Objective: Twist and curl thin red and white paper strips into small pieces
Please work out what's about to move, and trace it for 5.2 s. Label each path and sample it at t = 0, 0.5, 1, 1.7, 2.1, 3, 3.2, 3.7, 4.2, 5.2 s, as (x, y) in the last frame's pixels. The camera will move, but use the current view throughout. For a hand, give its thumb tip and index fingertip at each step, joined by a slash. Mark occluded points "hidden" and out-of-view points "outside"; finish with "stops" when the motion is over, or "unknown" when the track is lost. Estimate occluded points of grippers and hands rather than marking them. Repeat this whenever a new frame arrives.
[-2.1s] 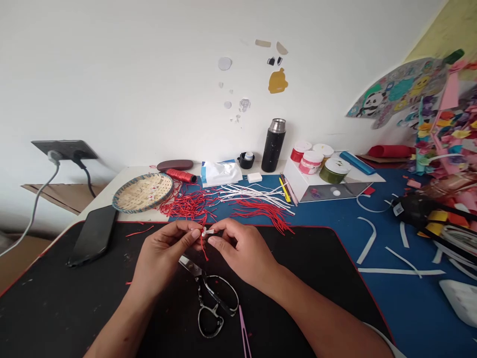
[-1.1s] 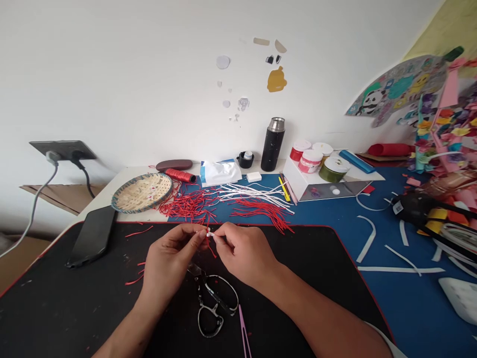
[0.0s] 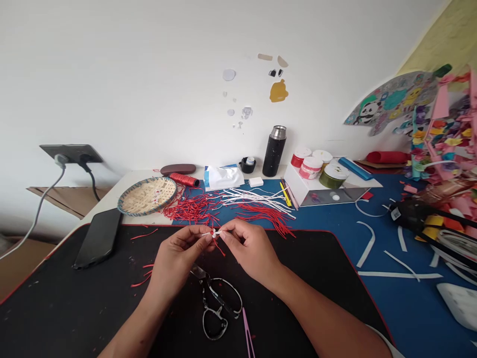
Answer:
left hand: (216, 235)/(212, 233) (215, 235)/(212, 234) (217, 236)/(212, 235) (218, 241)/(212, 229) (221, 243)/(216, 230) (225, 247)/(218, 232) (225, 247)/(218, 234) (215, 236)/(212, 221) (219, 242)/(218, 228) (218, 240)/(220, 231)
right hand: (222, 232)/(219, 238) (220, 235)/(219, 241) (221, 233)/(219, 239) (222, 232)/(217, 234) (220, 233)/(217, 236) (220, 234)/(217, 237) (220, 234)/(218, 237) (215, 240)/(217, 239) (218, 237)/(217, 246) (217, 239)/(216, 249)

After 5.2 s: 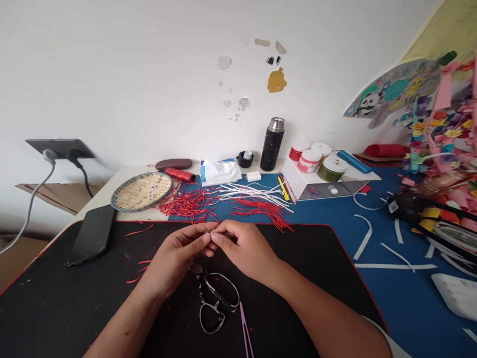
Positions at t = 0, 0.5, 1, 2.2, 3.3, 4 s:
left hand: (213, 236)/(217, 226) (216, 239)/(216, 226) (218, 239)/(218, 229) (210, 232)/(210, 235) (220, 238)/(215, 254) (210, 239)/(212, 249)

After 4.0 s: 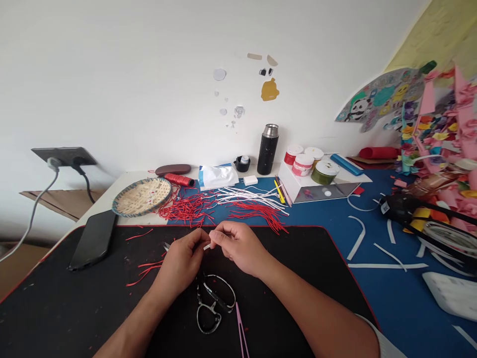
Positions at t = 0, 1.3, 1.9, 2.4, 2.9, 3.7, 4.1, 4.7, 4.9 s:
small red and white twisted paper piece: (208, 245) (209, 239) (209, 236) (209, 238) (212, 238) (212, 241) (210, 235) stops
left hand: (207, 242)/(209, 251) (207, 237)/(213, 237) (207, 232)/(209, 230) (207, 233)/(208, 232) (213, 236)/(213, 231) (214, 239)/(212, 255) (211, 234)/(209, 250) (213, 237)/(212, 242) (212, 237)/(209, 231)
right hand: (207, 232)/(215, 246) (215, 223)/(216, 237) (213, 227)/(214, 232) (207, 245)/(207, 239) (211, 237)/(211, 241) (211, 231)/(211, 240) (212, 227)/(210, 234) stops

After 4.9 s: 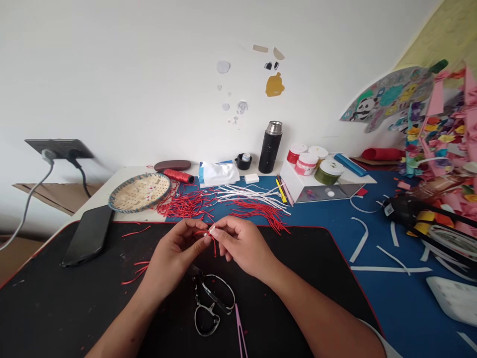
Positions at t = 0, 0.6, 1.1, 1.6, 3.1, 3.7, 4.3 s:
right hand: (211, 230)/(210, 234) (212, 230)/(210, 237) (212, 230)/(208, 236) (211, 231)/(206, 235) (211, 232)/(201, 232) (211, 232)/(201, 234) (210, 233)/(200, 235)

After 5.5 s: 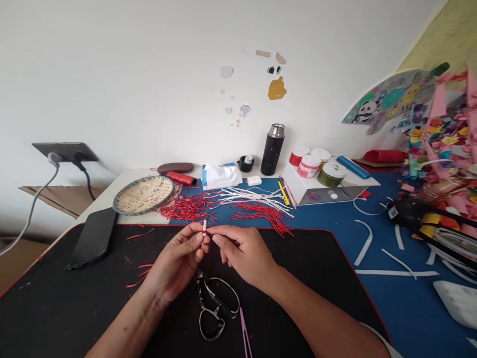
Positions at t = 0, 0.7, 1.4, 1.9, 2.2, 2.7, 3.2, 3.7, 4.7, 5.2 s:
small red and white twisted paper piece: (204, 230) (203, 226) (206, 230) (207, 230) (208, 230) (208, 232) (200, 223) (199, 226) (195, 224) (204, 228)
pink tweezers: (245, 336) (245, 336) (245, 336) (245, 336) (245, 336) (245, 336) (245, 336) outside (225, 252) (225, 225)
left hand: (207, 237)/(202, 228) (206, 230)/(200, 227) (211, 233)/(204, 230) (211, 234)/(205, 233) (209, 233)/(204, 234) (209, 234)/(204, 236) (203, 225)/(196, 224) (203, 227)/(198, 225) (198, 226)/(193, 224) (204, 232)/(201, 227)
right hand: (214, 236)/(202, 230) (214, 239)/(204, 228) (215, 239)/(202, 232) (215, 238)/(202, 234) (215, 236)/(202, 234) (215, 236)/(203, 237) (206, 253)/(213, 260) (222, 335)/(239, 307) (226, 219)/(227, 222) (231, 205)/(232, 209)

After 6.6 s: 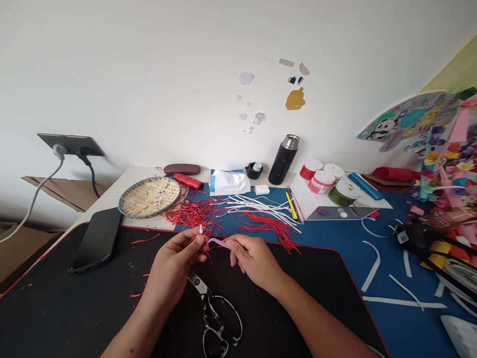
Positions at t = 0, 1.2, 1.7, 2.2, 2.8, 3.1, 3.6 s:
small red and white twisted paper piece: (201, 233) (209, 237) (209, 237) (211, 239) (213, 239) stops
pink tweezers: (223, 244) (228, 244) (228, 244) (227, 244) (225, 250) (230, 262) (227, 269)
left hand: (207, 238)/(203, 230) (214, 241)/(212, 239) (217, 242)/(213, 239) (217, 244)/(214, 241) (217, 244)/(216, 239) (216, 242)/(214, 238) (221, 242)/(213, 236)
right hand: (227, 241)/(222, 254) (227, 246)/(222, 245) (227, 245)/(223, 244) (226, 247)/(222, 245) (223, 251)/(224, 265) (217, 249)/(218, 267) (213, 249)/(205, 263)

